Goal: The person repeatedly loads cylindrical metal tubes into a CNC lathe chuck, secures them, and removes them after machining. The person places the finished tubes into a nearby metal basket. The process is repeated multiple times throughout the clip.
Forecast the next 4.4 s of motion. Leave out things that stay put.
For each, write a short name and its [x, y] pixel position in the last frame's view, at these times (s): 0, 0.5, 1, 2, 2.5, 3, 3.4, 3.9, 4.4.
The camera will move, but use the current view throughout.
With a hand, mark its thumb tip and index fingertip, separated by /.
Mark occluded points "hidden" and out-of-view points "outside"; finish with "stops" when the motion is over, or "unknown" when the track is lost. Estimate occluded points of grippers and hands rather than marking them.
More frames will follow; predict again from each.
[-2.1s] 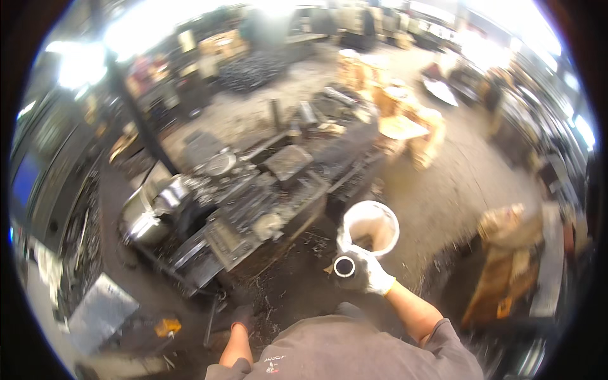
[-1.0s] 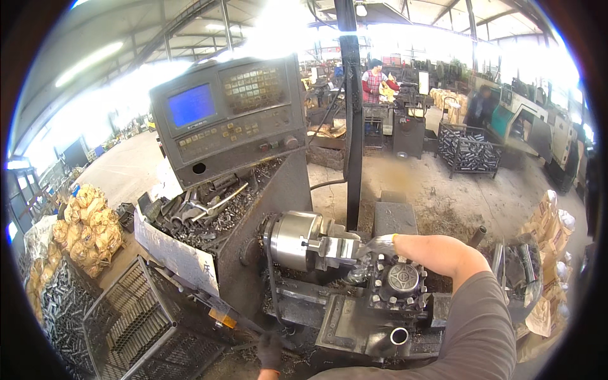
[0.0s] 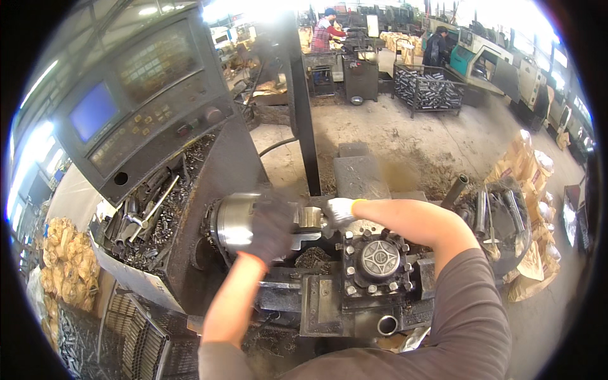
steel tube: [386, 328] [386, 328] [386, 328] [346, 221] [312, 217] [318, 221] [318, 221] hidden hidden
steel tube: [315, 219] [333, 218] [474, 304] hidden hidden hidden hidden hidden hidden
left hand: [296, 230]/[298, 203] [331, 233]/[328, 211] [326, 230]/[323, 212] [212, 331]/[212, 324] [206, 333]/[202, 331] [200, 203]/[181, 180] [222, 176]/[199, 155] outside outside
right hand: [330, 235]/[330, 226] [339, 230]/[339, 235] [459, 324]/[460, 319] [375, 221]/[376, 216] [331, 224]/[322, 205] [454, 278]/[450, 261] [429, 302]/[421, 289] [288, 379]/[280, 377] [287, 357]/[285, 354]

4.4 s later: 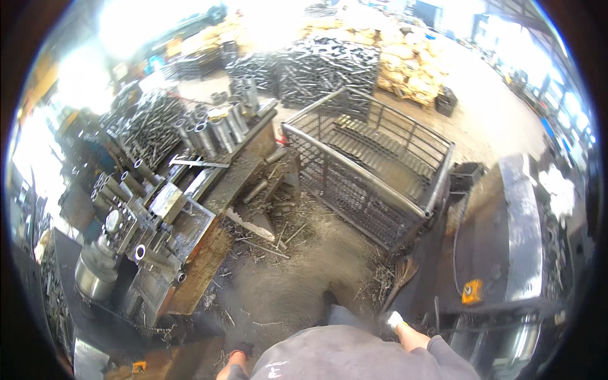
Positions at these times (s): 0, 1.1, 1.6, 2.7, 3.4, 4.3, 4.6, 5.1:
steel tube: hidden hidden hidden [320, 157] hidden [227, 306] [152, 300] [153, 278]
steel tube: hidden hidden hidden [325, 162] [332, 163] [220, 231] [171, 244] [153, 247]
left hand: [254, 347]/[251, 343] [168, 373]/[169, 379] [147, 363]/[146, 371] [288, 129]/[281, 123] [291, 129]/[285, 123] [229, 281]/[223, 283] [159, 289]/[148, 289] [160, 275]/[153, 273]
right hand: [382, 328]/[383, 325] [325, 265]/[325, 265] [311, 255]/[314, 258] [323, 162]/[317, 163] [335, 160]/[337, 163] [227, 223]/[221, 219] [169, 247]/[171, 240] [148, 243]/[140, 238]

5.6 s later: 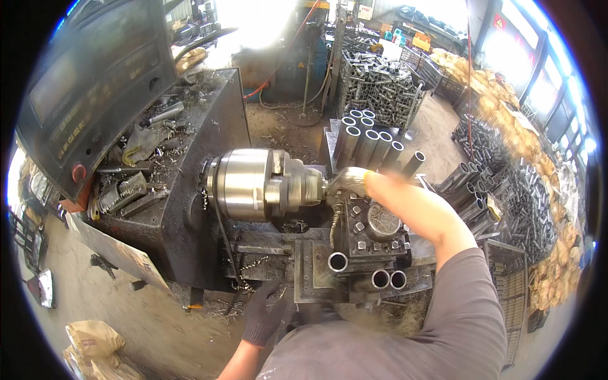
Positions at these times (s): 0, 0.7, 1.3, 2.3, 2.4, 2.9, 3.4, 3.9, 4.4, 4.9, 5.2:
steel tube: [335, 267] [335, 267] [335, 267] [335, 267] [335, 267] [315, 247] [346, 174] [336, 194] [325, 195] [318, 193] [315, 194]
steel tube: [322, 187] [322, 187] [331, 189] [355, 194] [353, 194] [367, 188] stops
tangle of metal shavings: [335, 204] [357, 87] hidden hidden hidden hidden hidden hidden hidden hidden hidden
left hand: [284, 298]/[275, 283] [283, 267]/[282, 253] [326, 187]/[326, 175] [324, 189]/[325, 174] [327, 199]/[327, 179] [285, 246]/[275, 231] [289, 232]/[277, 220] [198, 310]/[205, 312] [167, 315]/[182, 318] [174, 315]/[188, 321] [175, 313]/[187, 321]
right hand: [336, 197]/[327, 194] [371, 92]/[365, 87] [335, 195]/[329, 198] [371, 205]/[366, 193] [376, 200]/[376, 189] [336, 238]/[333, 234] [373, 187]/[373, 172] [360, 205]/[355, 192] [339, 204]/[334, 192] [329, 208]/[334, 203] [327, 208]/[330, 204]

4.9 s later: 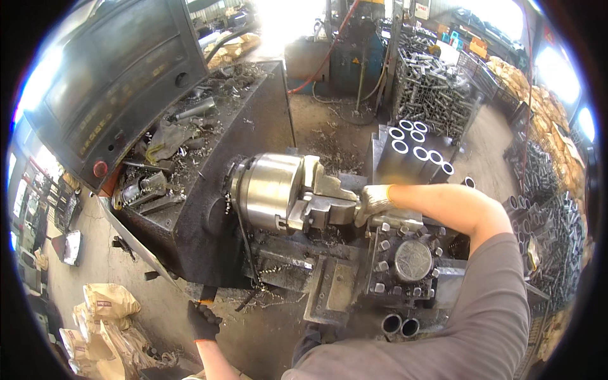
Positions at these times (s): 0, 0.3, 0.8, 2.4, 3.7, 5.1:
steel tube: [403, 223] [403, 223] [394, 212] outside hidden hidden
left hand: [188, 301]/[199, 309] [189, 299]/[199, 308] [193, 302]/[195, 303] outside outside unknown
right hand: [361, 227]/[368, 222] [359, 226]/[364, 221] [397, 222]/[400, 215] outside unknown

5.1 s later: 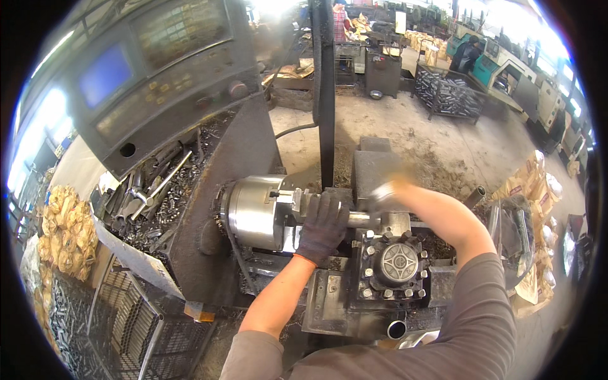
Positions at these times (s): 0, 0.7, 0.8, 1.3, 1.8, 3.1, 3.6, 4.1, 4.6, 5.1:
steel tube: [359, 219] [440, 351] [438, 351] hidden hidden hidden hidden hidden hidden hidden
steel tube: [393, 332] [393, 332] [393, 332] [378, 213] [342, 216] [338, 212] hidden hidden hidden hidden
left hand: [342, 225]/[343, 204] [337, 224]/[341, 199] [335, 224]/[342, 199] [250, 306]/[251, 299] [192, 319]/[197, 312] [277, 275]/[268, 267] outside outside outside outside
right hand: [361, 230]/[367, 227] [448, 337]/[457, 331] [437, 335]/[445, 319] [412, 226]/[407, 212] [359, 227]/[347, 218] [411, 311]/[412, 316] [330, 306]/[333, 309] [262, 348]/[263, 346] [223, 366]/[228, 365] outside

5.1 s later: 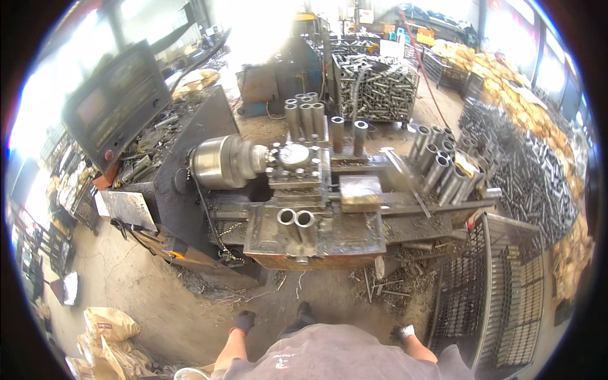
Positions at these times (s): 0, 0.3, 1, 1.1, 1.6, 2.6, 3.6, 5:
steel tube: [289, 226] [289, 226] [289, 226] [289, 226] [289, 226] [289, 226] [289, 226] [298, 174]
steel tube: hidden [266, 157] [266, 157] [266, 157] [266, 157] [272, 159] [311, 161] hidden
tangle of metal shavings: hidden [264, 166] [264, 166] [264, 166] [269, 152] hidden hidden hidden
left hand: [255, 313]/[254, 314] [190, 273]/[190, 276] [238, 250]/[239, 250] [271, 234]/[268, 229] [214, 201]/[198, 194] [212, 205]/[202, 192] [225, 218]/[221, 203] [174, 275]/[183, 277]
right hand: [388, 336]/[390, 335] [393, 301]/[392, 301] [293, 168]/[292, 134] [275, 164]/[281, 142] [285, 146]/[281, 145] [282, 172]/[287, 167] [351, 151]/[353, 141] [309, 174]/[308, 168]

